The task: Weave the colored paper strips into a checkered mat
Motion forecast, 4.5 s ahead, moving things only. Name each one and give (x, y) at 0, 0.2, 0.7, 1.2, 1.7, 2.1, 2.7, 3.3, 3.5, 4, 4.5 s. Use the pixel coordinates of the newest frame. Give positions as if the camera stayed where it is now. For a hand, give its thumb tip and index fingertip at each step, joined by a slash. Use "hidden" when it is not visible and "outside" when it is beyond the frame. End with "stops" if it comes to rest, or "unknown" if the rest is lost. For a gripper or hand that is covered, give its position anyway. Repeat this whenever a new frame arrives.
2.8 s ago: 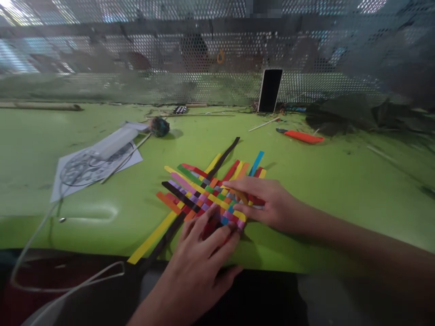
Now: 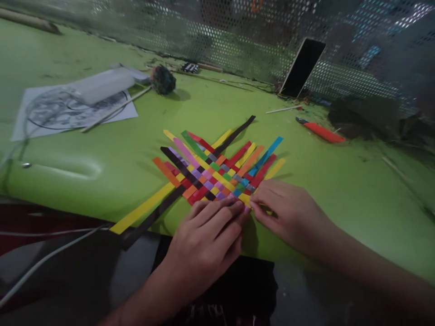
yellow paper strip: (247, 200) (247, 199) (244, 200) (247, 202) (243, 198) (247, 201) (248, 202) (245, 201) (246, 203) (255, 200) (238, 195)
right hand: (253, 201)/(255, 209) (251, 200)/(253, 207) (252, 203)/(246, 203) (251, 203)/(241, 200) (248, 203)/(242, 203) (253, 198)/(246, 198) (251, 201)/(243, 200) (247, 200)/(240, 201) (245, 200)/(240, 203) (252, 205)/(248, 202) (242, 199)/(243, 203)

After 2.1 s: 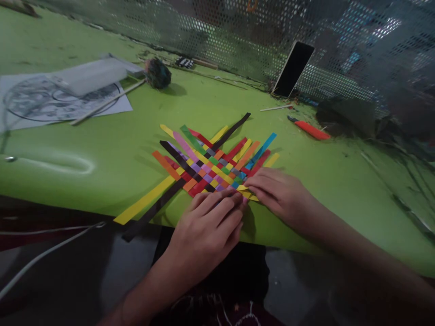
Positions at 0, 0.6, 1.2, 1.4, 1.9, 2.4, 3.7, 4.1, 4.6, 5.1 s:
yellow paper strip: (246, 191) (247, 192) (244, 192) (245, 193) (253, 190) (237, 186) (225, 174) (222, 167) (228, 169) (229, 176)
left hand: (240, 217)/(249, 206) (239, 216)/(249, 207) (239, 217)/(249, 208) (239, 216)/(249, 207) (238, 217)/(248, 207) (238, 216)/(250, 206) (248, 218)/(248, 198) (250, 218)/(248, 198) (249, 218)/(247, 203) (250, 218)/(249, 195)
right hand: (252, 188)/(244, 189) (249, 191)/(241, 191) (246, 190)/(238, 192) (244, 190)/(239, 193) (250, 195)/(247, 193) (241, 189)/(241, 193) (213, 159)/(213, 159) (220, 161)/(217, 160) (231, 171)/(226, 173) (232, 175)/(229, 181)

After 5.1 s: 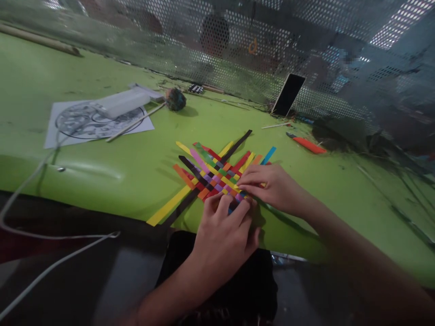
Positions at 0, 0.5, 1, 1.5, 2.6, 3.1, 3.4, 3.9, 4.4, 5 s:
left hand: (257, 224)/(255, 204) (257, 224)/(255, 205) (257, 223)/(254, 204) (257, 223)/(253, 212) (257, 222)/(254, 211) (257, 224)/(256, 206) (256, 223)/(257, 203) (256, 224)/(257, 204) (256, 225)/(255, 207) (256, 223)/(250, 219)
right hand: (240, 185)/(237, 191) (240, 182)/(235, 189) (239, 183)/(234, 188) (237, 186)/(237, 194) (241, 186)/(241, 188) (231, 185)/(233, 186) (234, 177)/(228, 183) (226, 173)/(222, 177) (222, 171)/(223, 170) (224, 179)/(222, 183)

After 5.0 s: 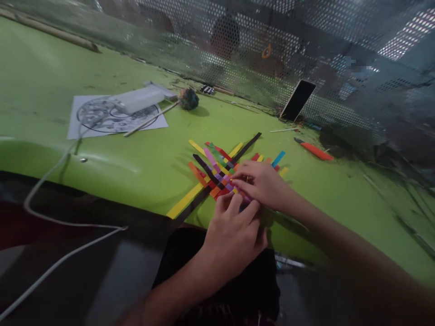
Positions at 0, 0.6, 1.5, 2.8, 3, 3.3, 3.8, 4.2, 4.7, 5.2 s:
left hand: (265, 224)/(258, 220) (264, 223)/(257, 222) (264, 225)/(259, 219) (233, 189)/(235, 180) (229, 191)/(233, 178) (228, 193)/(228, 179) (230, 190)/(229, 176) (233, 189)/(229, 175) (233, 188)/(232, 176) (234, 187)/(231, 171)
right hand: (234, 180)/(232, 183) (236, 179)/(231, 183) (238, 180)/(236, 183) (240, 183)/(242, 185) (242, 184)/(244, 185) (240, 184)/(241, 185) (239, 183)/(236, 186) (239, 181)/(234, 183) (238, 180)/(235, 186) (237, 178)/(236, 188)

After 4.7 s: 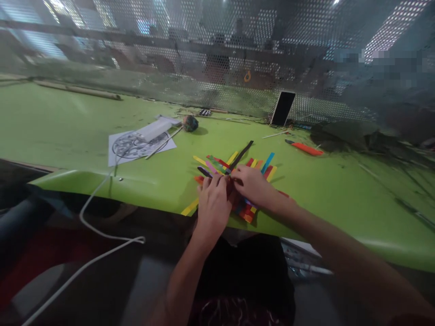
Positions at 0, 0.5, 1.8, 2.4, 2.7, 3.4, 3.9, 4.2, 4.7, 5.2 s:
right hand: (235, 180)/(233, 186) (234, 179)/(234, 187) (243, 190)/(233, 187) (244, 190)/(232, 184) stops

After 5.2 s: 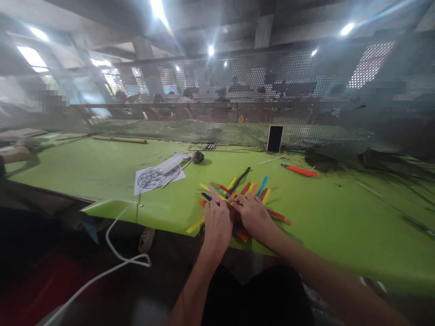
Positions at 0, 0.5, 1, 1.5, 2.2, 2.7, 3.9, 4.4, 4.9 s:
left hand: (229, 210)/(226, 207) (229, 209)/(228, 206) (229, 209)/(228, 206) (227, 207)/(227, 207) (227, 208)/(227, 203) (228, 208)/(229, 204) (231, 218)/(236, 216) (224, 280)/(238, 279) (232, 243)/(243, 229)
right hand: (241, 209)/(233, 206) (242, 207)/(233, 205) (241, 209)/(235, 207) (239, 208)/(232, 205) (233, 204)/(228, 203) (232, 204)/(230, 204) (251, 218)/(239, 213) unknown

